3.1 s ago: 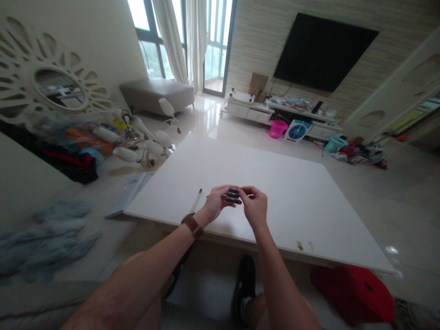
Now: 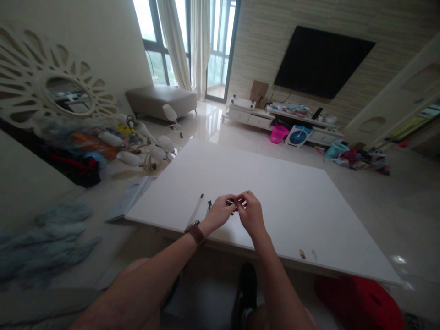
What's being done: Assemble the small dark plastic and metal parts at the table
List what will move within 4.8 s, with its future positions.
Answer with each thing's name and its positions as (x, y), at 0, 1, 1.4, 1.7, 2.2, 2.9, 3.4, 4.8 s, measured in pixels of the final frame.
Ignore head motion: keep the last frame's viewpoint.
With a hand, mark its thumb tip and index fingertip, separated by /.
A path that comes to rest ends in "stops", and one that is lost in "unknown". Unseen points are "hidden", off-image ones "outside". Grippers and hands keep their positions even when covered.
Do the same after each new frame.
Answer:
clear tray of razor cartridges: (232, 203) (201, 186) (181, 193) (213, 199) (207, 203) (209, 206) (209, 207) (160, 201)
left hand: (238, 206)/(243, 201) (206, 188)/(205, 184) (188, 199)/(188, 190) (221, 207)/(221, 202) (219, 212)/(220, 208) (221, 215)/(223, 210) (221, 215)/(223, 210) (185, 197)/(178, 190)
right hand: (238, 201)/(235, 202) (235, 202)/(230, 200) (229, 209)/(225, 209) (224, 204)/(220, 204) (221, 204)/(217, 204) (222, 205)/(219, 206) (222, 207)/(219, 208) (234, 202)/(229, 198)

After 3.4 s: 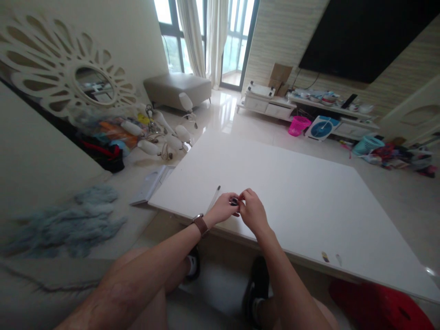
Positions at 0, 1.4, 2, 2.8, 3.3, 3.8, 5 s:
clear tray of razor cartridges: (234, 202) (181, 191) stops
black and metal razor handle: (241, 209) (241, 209) (259, 214) hidden hidden hidden hidden
black razor cartridge: hidden (251, 194) (264, 199) (265, 189) (262, 184) stops
left hand: (241, 209)/(243, 204) (203, 187)/(196, 180) (238, 206)/(238, 205) (257, 191)/(259, 201) (257, 189)/(258, 198) (261, 192)/(260, 202) (260, 192)/(260, 197)
right hand: (242, 201)/(239, 202) (256, 197)/(250, 193) (264, 200)/(262, 199) (267, 190)/(271, 191) (267, 187)/(268, 186) (270, 187)/(270, 189) (270, 188)/(270, 190)

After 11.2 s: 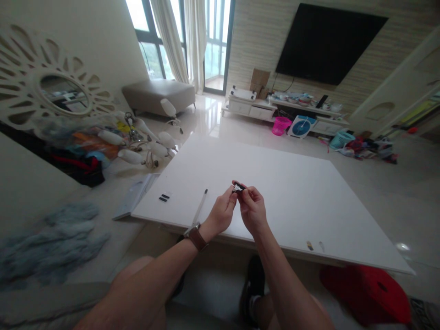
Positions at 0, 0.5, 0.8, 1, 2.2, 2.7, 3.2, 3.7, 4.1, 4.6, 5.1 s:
black and metal razor handle: (236, 195) hidden hidden hidden (237, 200) (233, 205) (235, 207) (236, 207) stops
right hand: (243, 190)/(244, 195) (244, 189)/(244, 195) (245, 189)/(246, 193) (247, 190)/(247, 191) (246, 195)/(247, 182) (233, 194)/(240, 185) (244, 189)/(244, 185) (249, 189)/(247, 184) (247, 190)/(245, 187) (252, 190)/(247, 186) (252, 190)/(247, 186)

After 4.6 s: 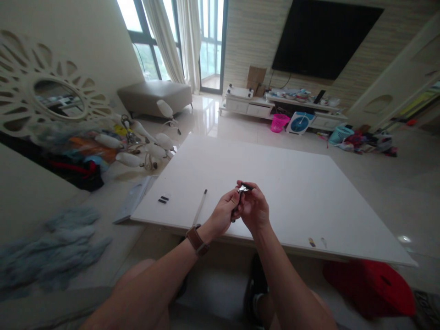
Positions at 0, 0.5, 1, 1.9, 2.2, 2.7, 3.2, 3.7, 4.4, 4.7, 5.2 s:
right hand: (251, 189)/(246, 185) (251, 189)/(246, 185) (252, 188)/(246, 185) (255, 189)/(251, 185) (254, 189)/(248, 185) (253, 188)/(247, 183) (256, 187)/(251, 182) (257, 182)/(251, 176) (254, 192)/(250, 184) stops

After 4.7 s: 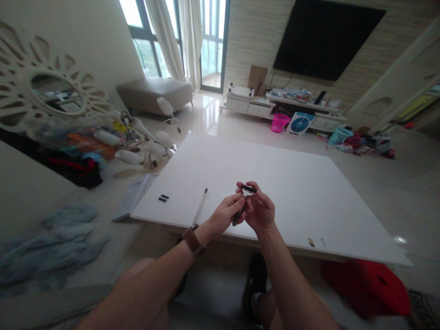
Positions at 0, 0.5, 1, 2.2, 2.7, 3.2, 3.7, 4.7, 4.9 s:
left hand: (245, 197)/(248, 209) (244, 196)/(248, 207) (243, 195)/(245, 207) (245, 199)/(244, 205) (245, 197)/(244, 204) (245, 197)/(244, 203) (245, 197)/(244, 203) (238, 193)/(238, 203) (240, 192)/(240, 200)
right hand: (255, 192)/(250, 184) (253, 192)/(250, 187) (254, 192)/(250, 187) (252, 192)/(249, 188) (252, 192)/(249, 188) (252, 192)/(249, 188) (251, 191)/(249, 189) (246, 192)/(247, 192) (247, 188)/(245, 186)

